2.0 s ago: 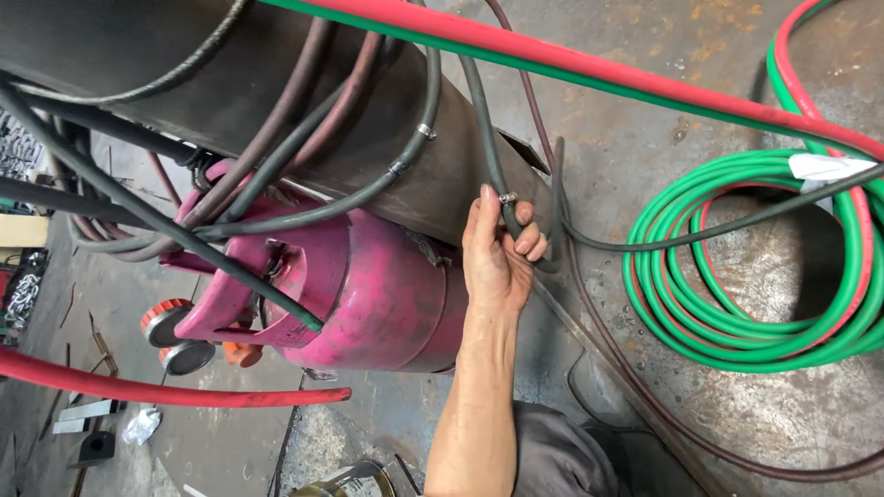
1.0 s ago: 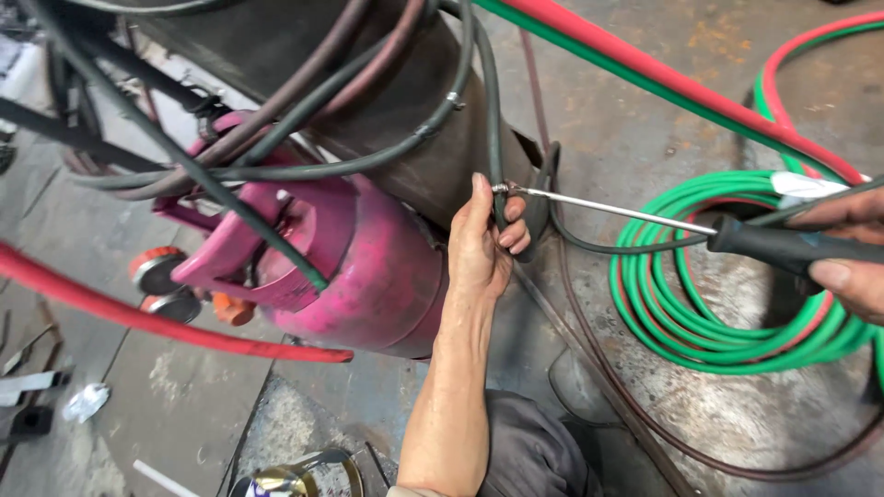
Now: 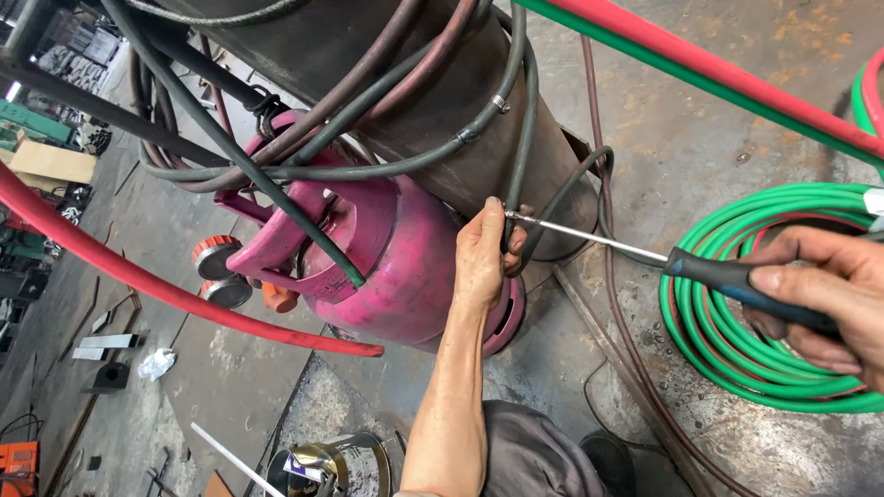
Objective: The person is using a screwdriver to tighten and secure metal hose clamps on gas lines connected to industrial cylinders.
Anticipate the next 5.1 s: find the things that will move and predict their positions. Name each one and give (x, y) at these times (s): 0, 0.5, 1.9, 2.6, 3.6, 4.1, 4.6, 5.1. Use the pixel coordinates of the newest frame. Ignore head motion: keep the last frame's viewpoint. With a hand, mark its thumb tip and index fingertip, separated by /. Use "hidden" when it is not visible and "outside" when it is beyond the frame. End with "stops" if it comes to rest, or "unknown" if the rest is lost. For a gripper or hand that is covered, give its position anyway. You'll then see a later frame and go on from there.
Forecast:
black-handled screwdriver: (685, 265) (681, 278) (722, 237) (726, 233) (874, 303) outside (718, 267) (733, 264)
dark gray rubber gas hose: (508, 232) (517, 230) (510, 226) (506, 227) (455, 227) (466, 215) (501, 231) (522, 236)
metal hose clamp: (511, 214) (517, 213) (509, 200) (508, 202) (459, 207) (468, 196) (503, 207) (526, 217)
left hand: (492, 200)/(527, 215) (502, 202)/(534, 212) (491, 196)/(523, 187) (488, 192)/(526, 186) (445, 193)/(480, 187) (452, 185)/(487, 186) (483, 198)/(521, 191) (512, 200)/(551, 205)
right hand: (772, 278)/(753, 274) (726, 320)/(723, 279) (853, 250)/(853, 196) (825, 264)/(850, 213) (721, 274)/(726, 239) (714, 298)/(706, 248) (728, 298)/(721, 243) (710, 277)/(708, 235)

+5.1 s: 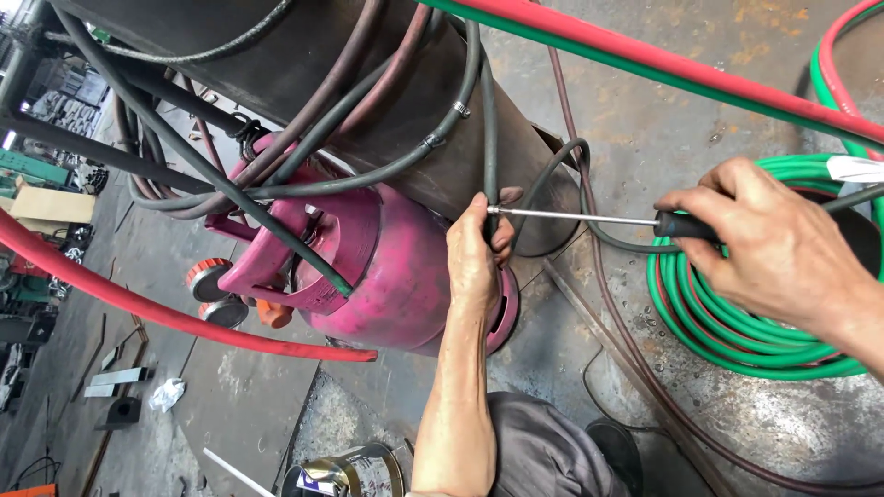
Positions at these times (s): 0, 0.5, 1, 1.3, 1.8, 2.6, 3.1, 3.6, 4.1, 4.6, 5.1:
black-handled screwdriver: (663, 224) (690, 287) outside (701, 455) stops
dark gray rubber gas hose: (492, 229) (483, 225) (526, 268) (512, 217) (568, 227) (559, 200) (563, 244) (573, 221) (582, 219) (572, 222) (585, 212)
metal hose clamp: (493, 210) (482, 202) (458, 197) (504, 196) (563, 196) (567, 217) (558, 220) (573, 207) (574, 198) (568, 200) (583, 198)
left hand: (477, 195)/(517, 195) (465, 193)/(487, 190) (436, 198)/(469, 182) (475, 194)/(519, 183) (535, 196)/(564, 170) (536, 194)/(558, 178) (535, 192)/(553, 174) (548, 200)/(577, 190) (563, 203)/(577, 196) (556, 205)/(578, 195) (575, 207)/(582, 205)
right hand: (675, 246)/(668, 206) (671, 320)/(680, 285) outside (700, 427)/(707, 411) (564, 208)/(569, 188) (551, 221)/(573, 207) (570, 223)/(573, 216) (579, 231)/(570, 225) (579, 232)/(586, 220) (590, 218)/(573, 232) (586, 223)/(589, 230)

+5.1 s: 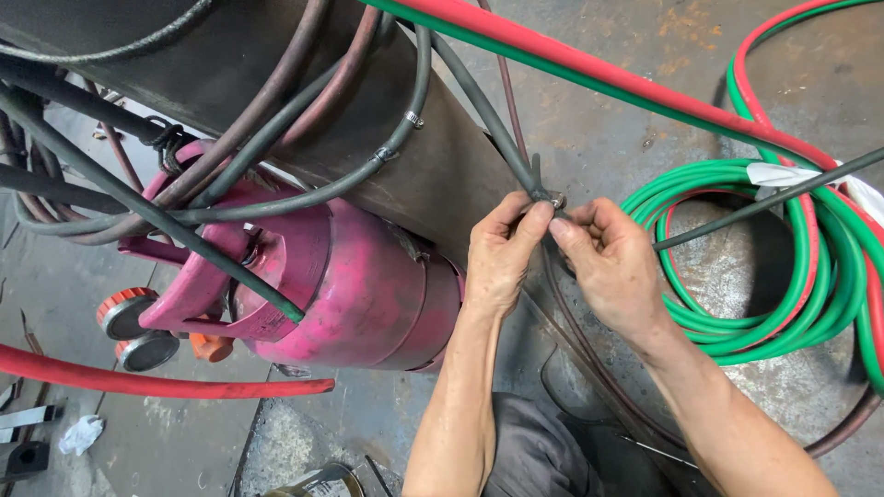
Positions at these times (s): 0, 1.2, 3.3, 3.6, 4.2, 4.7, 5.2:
black-handled screwdriver: (684, 463) (684, 463) (695, 270) (661, 268) (667, 266) stops
dark gray rubber gas hose: (555, 217) (558, 228) (475, 220) (481, 217) (488, 223) stops
metal hose clamp: (552, 203) (559, 206) (477, 205) (482, 206) stops
left hand: (545, 212)/(551, 210) (543, 211)/(566, 216) (447, 193)/(489, 211) (454, 196)/(495, 209) (461, 193)/(499, 207) (461, 193)/(488, 218) (462, 194)/(498, 210)
right hand: (557, 229)/(559, 235) (571, 236)/(561, 241) (800, 308)/(785, 299) (750, 299)/(742, 287) (756, 292)/(747, 289) stops

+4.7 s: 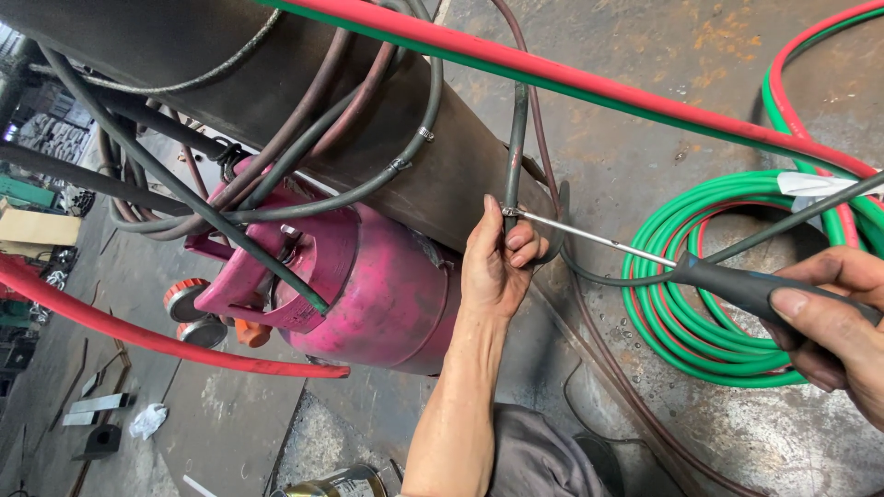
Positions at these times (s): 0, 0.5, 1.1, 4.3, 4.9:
dark gray rubber gas hose: (510, 225) (509, 225) (509, 226) (535, 225) (520, 239)
metal hose clamp: (510, 211) (510, 211) (511, 212) (532, 195) (510, 213)
left hand: (484, 199)/(510, 222) (485, 199)/(520, 215) (486, 199)/(519, 215) (512, 190)/(543, 193) (489, 211)/(522, 204)

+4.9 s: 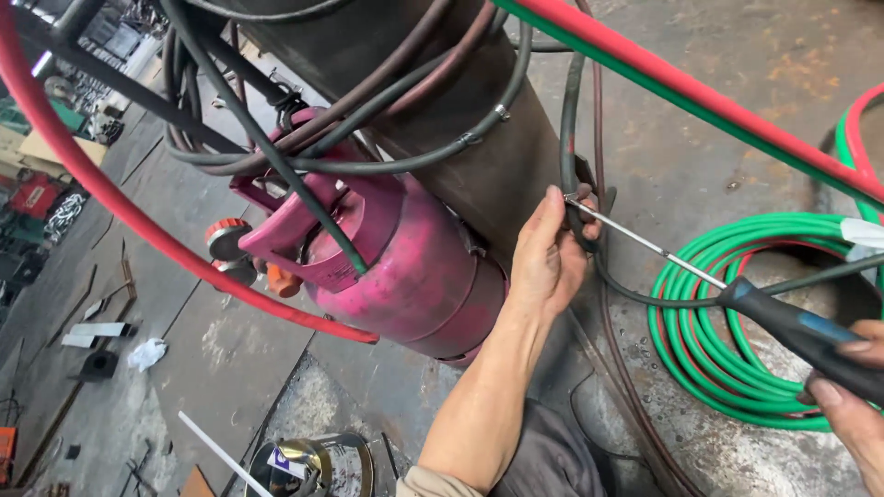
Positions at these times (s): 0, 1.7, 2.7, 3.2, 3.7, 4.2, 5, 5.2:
black-handled screwdriver: (739, 295) (778, 305) (765, 305) (712, 318) (717, 341) (716, 356) outside outside
dark gray rubber gas hose: (576, 226) (595, 233) (585, 225) (570, 234) (576, 235) (577, 247) (622, 242) (626, 280)
metal hose clamp: (570, 199) (598, 210) (584, 199) (568, 205) (577, 211) (587, 218) hidden hidden
left hand: (550, 193)/(584, 192) (583, 199)/(608, 195) (565, 192)/(590, 187) (555, 197)/(573, 194) (567, 207)/(582, 204) (576, 213)/(585, 219) (623, 260)/(630, 260) (633, 301)/(635, 304)
right hand: (832, 388)/(865, 335) (882, 390)/outside (877, 390)/outside (797, 372)/(796, 327) (736, 377)/(716, 354) (723, 406)/(739, 366) (711, 409)/(711, 395) (689, 305)/(672, 286)

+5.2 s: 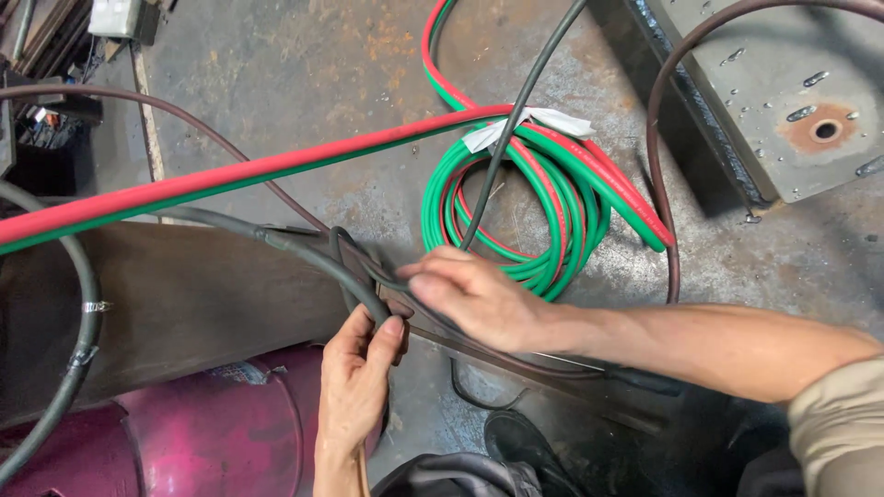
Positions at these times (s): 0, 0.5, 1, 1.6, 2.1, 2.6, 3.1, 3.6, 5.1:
dark gray rubber gas hose: (377, 309) (201, 281) (477, 195) (327, 240) (389, 270) (407, 306) (496, 352) (534, 334) (476, 299)
metal hose clamp: hidden hidden hidden hidden (389, 270) (423, 335) (511, 376) hidden hidden
left hand: (394, 321)/(402, 318) (317, 327)/(303, 312) (369, 248)/(366, 240) (358, 236)/(347, 230) (358, 286)/(355, 269) (409, 323)/(421, 321) (498, 365)/(507, 366) (531, 344)/(535, 334) (509, 345)/(497, 323)
right hand: (422, 294)/(411, 282) (224, 310)/(236, 279) outside (354, 295)/(315, 249) (362, 203)/(365, 197) (381, 238)/(380, 249) (474, 272)/(477, 266) (499, 285)/(508, 273) (467, 300)/(476, 284)

